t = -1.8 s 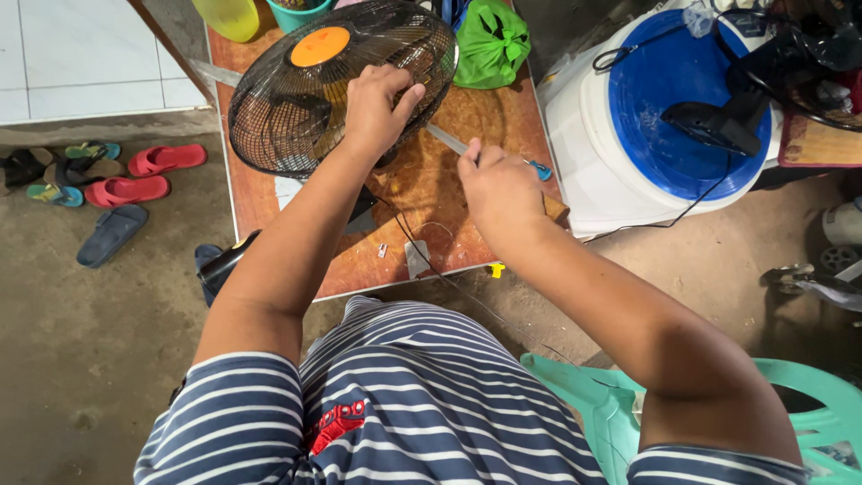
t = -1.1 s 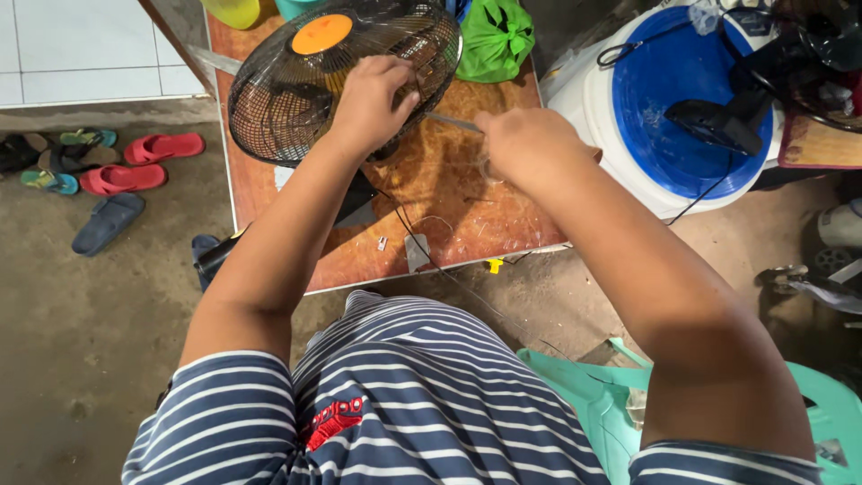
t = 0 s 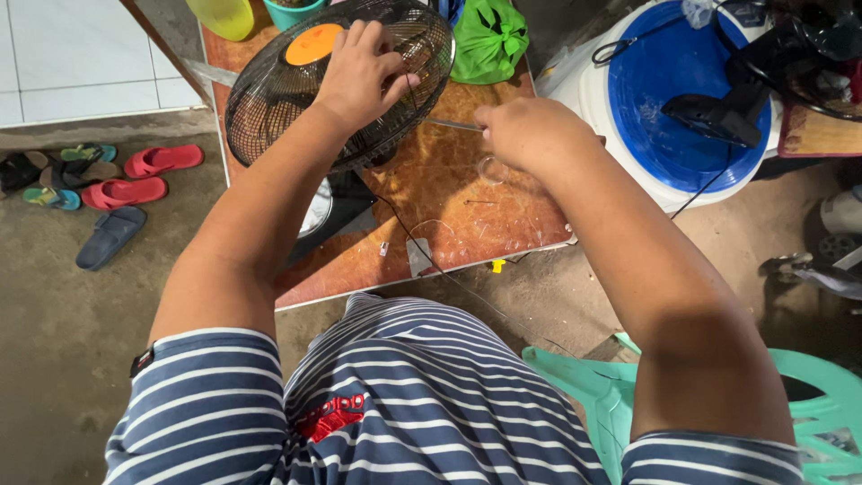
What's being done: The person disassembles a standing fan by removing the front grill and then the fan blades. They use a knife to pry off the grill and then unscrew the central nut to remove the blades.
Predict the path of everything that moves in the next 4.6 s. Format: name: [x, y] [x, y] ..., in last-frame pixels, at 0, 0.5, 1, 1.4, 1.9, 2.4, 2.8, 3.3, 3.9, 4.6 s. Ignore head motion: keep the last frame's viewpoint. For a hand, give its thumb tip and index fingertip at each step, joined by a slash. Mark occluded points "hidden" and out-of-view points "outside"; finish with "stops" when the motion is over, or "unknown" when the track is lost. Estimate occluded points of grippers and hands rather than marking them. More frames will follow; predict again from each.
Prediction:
wooden-handled knife: [512, 132] [496, 135] [486, 140] [506, 127] [498, 131] [488, 156] [505, 140] [511, 143] [515, 144] [529, 138]
front fan grill with orange cap: [330, 70] [329, 71] [323, 62] [323, 65] [320, 64] [319, 84] [337, 76] [353, 82] [356, 75] [347, 78]
black fan with amber blades: [341, 125] [339, 125] [335, 118] [335, 121] [330, 119] [335, 137] [353, 132] [367, 138] [369, 133] [362, 135]
left hand: [414, 81]/[394, 74] [408, 84]/[391, 78] [402, 66]/[391, 66] [401, 65]/[389, 64] [401, 74]/[392, 53] [434, 163]/[423, 82] [414, 139]/[398, 79] [415, 143]/[404, 83] [416, 140]/[404, 77] [412, 141]/[402, 72]
right hand: [488, 144]/[486, 127] [477, 140]/[469, 130] [476, 155]/[468, 124] [486, 139]/[490, 124] [489, 140]/[484, 130] [477, 160]/[472, 135] [483, 145]/[488, 139] [487, 146]/[490, 129] [488, 140]/[493, 133] [489, 145]/[505, 137]

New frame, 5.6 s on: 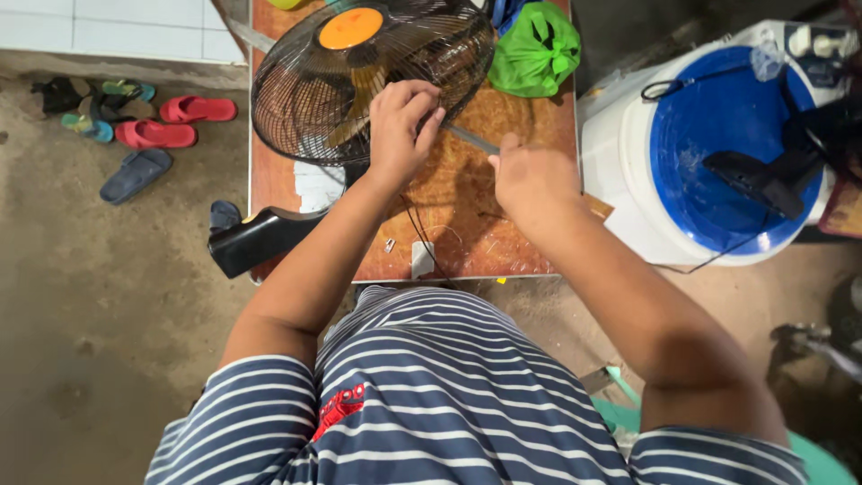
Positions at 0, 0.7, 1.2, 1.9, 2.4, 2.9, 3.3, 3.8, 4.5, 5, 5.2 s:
wooden-handled knife: [525, 166] [529, 163] [571, 148] [511, 220] [495, 211] [470, 197] hidden hidden hidden hidden hidden
front fan grill with orange cap: [364, 62] [359, 63] [354, 71] [389, 62] [389, 62] [388, 68] [439, 108] [449, 118] [462, 134] [484, 136] [490, 136]
black fan with amber blades: [372, 121] [363, 122] [357, 131] [393, 122] [393, 122] [385, 126] [411, 150] [420, 150] [427, 162] [437, 156] [442, 156]
left hand: [440, 115]/[432, 111] [440, 115]/[433, 115] [435, 121]/[428, 120] [463, 186]/[463, 182] [475, 208]/[477, 197] [275, 100]/[299, 105] [374, 154]/[314, 127] [387, 158]/[336, 130] [360, 140]/[346, 126] [389, 147]/[377, 126] [395, 154]/[381, 135]
right hand: [492, 159]/[514, 161] [497, 152]/[518, 152] [519, 145]/[530, 145] [505, 236]/[514, 222] [503, 181]/[515, 183] [484, 65]/[504, 55] [542, 165]/[536, 152] [528, 159]/[539, 161] [528, 175]/[532, 178] [528, 155]/[548, 137] [527, 66]/[529, 52]

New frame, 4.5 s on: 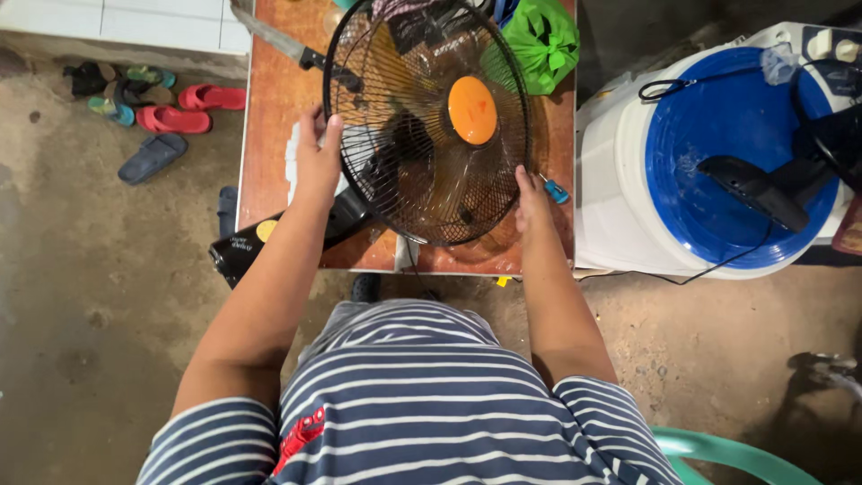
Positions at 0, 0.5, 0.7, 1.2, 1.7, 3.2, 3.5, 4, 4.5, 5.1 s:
front fan grill with orange cap: [442, 116] [463, 118] [463, 116] [483, 137] [482, 134] [486, 138] [491, 135] [476, 134] [547, 143] [573, 140]
black fan with amber blades: [409, 145] [419, 140] [419, 137] [436, 153] [434, 149] [436, 152] [436, 149] [410, 153] [410, 153] [410, 162]
left hand: [339, 118]/[326, 103] [367, 126]/[358, 104] [373, 134]/[361, 114] [433, 178]/[377, 118] [432, 177]/[375, 116] [427, 183]/[375, 125] [420, 156]/[400, 105] [419, 142]/[422, 135] [503, 140]/[512, 111] [333, 156]/[331, 143]
right hand: [520, 168]/[526, 172] [521, 147]/[543, 130] [517, 50]/[520, 35] [436, 9]/[455, 19] [434, 22]/[442, 27] [434, 0]/[458, 13] [435, 3]/[464, 9] outside [556, 215]/[587, 164] [623, 191]/[652, 143]

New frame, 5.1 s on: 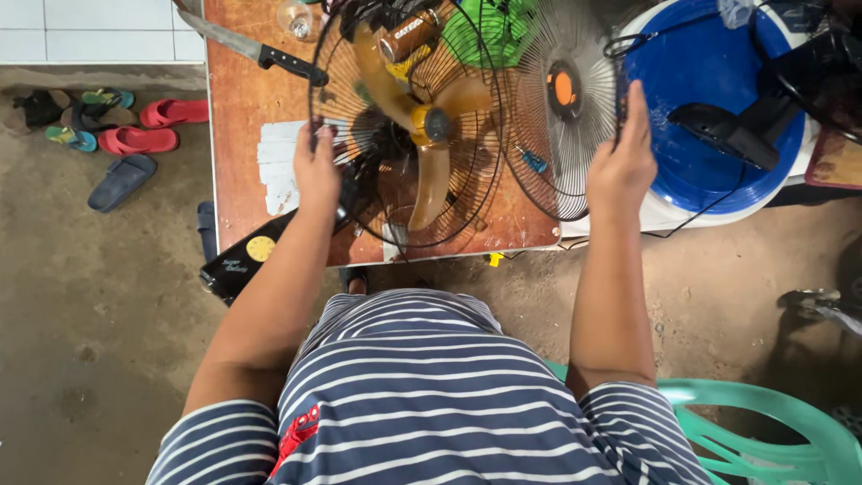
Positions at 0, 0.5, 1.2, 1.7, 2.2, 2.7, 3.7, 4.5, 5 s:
front fan grill with orange cap: [563, 94] [568, 92] [477, 98] [472, 88] stops
black fan with amber blades: [404, 135] [359, 141] [368, 127] [372, 134] [359, 131] [368, 128] [364, 132] [371, 123] [381, 114]
left hand: [326, 135]/[323, 124] [249, 163]/[256, 150] [262, 155]/[266, 140] [268, 155]/[273, 144] [266, 151]/[268, 140] [306, 299]/[276, 244] [247, 191]/[234, 182] [381, 149]/[373, 108] [383, 148]/[372, 109]
right hand: [616, 139]/[641, 85] [636, 147]/[671, 114] [543, 143]/[566, 140] [479, 116]/[486, 94] [375, 96]/[396, 79] [399, 99]/[419, 93] [407, 114]/[428, 108] [396, 97]/[409, 97] [393, 105]/[399, 98]

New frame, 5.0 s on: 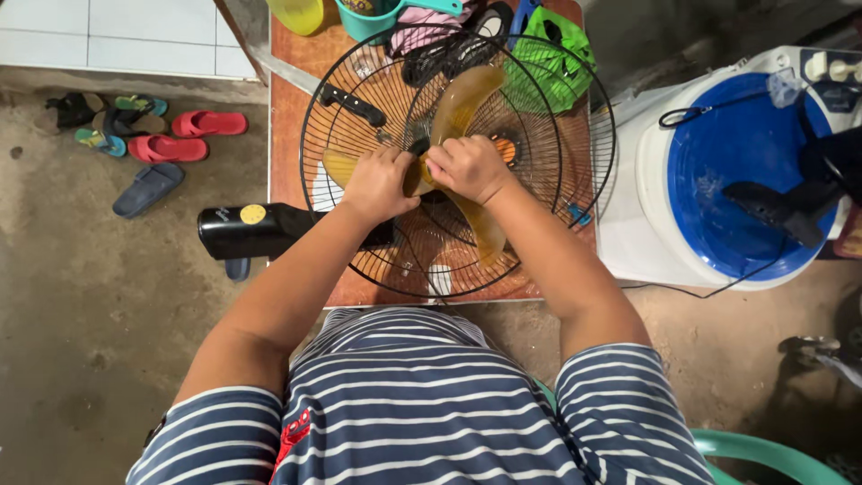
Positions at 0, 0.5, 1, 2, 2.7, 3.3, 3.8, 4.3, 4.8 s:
black fan with amber blades: [418, 172] [415, 175] [414, 172] [407, 167] [408, 164] [409, 159] [410, 162] [403, 158] [401, 156]
left hand: [414, 202]/[407, 163] [417, 205]/[408, 168] [423, 202]/[406, 162] [426, 203]/[404, 167] [430, 203]/[409, 166] [427, 203]/[407, 166] [430, 196]/[406, 163] [432, 191]/[403, 158] [441, 182]/[402, 155]
right hand: [430, 164]/[437, 159] [429, 177]/[438, 166] [427, 160]/[434, 151] [423, 148]/[435, 139] [428, 149]/[449, 147] [427, 165]/[444, 145] [431, 161]/[444, 142] [424, 147]/[443, 136] [425, 141]/[454, 128]

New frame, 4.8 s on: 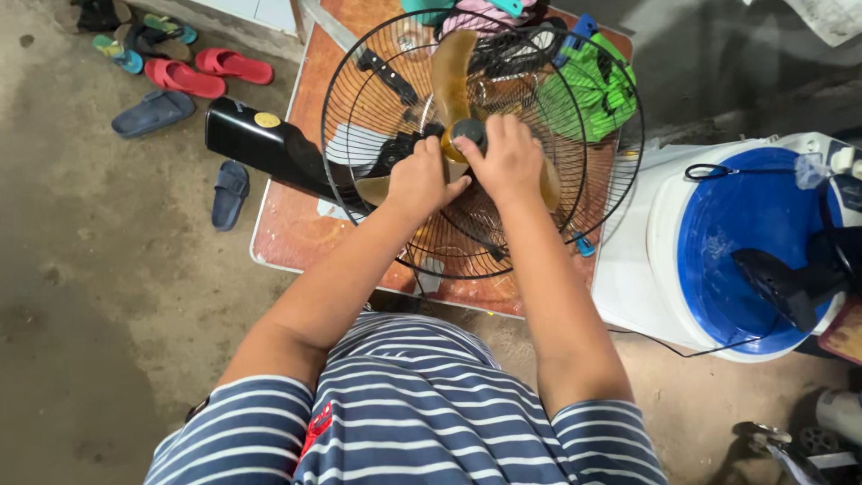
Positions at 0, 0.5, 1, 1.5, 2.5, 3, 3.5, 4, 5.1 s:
black fan with amber blades: [434, 150] [431, 143] [433, 143] [433, 148] [433, 144] [431, 142] [435, 151] [434, 157] [450, 135]
left hand: [467, 184]/[434, 149] [462, 197]/[429, 157] [457, 199]/[436, 159] [453, 206]/[435, 161] [461, 208]/[437, 155] [478, 195]/[432, 154] [465, 209]/[441, 166] [480, 213]/[434, 161] [487, 131]/[470, 116]
right hand: [461, 139]/[493, 133] [453, 124]/[482, 129] [460, 115]/[479, 125] [460, 126]/[481, 131] [461, 131]/[484, 131] [447, 126]/[481, 121] [465, 129]/[484, 132] [479, 147]/[503, 130] [496, 147]/[514, 106]

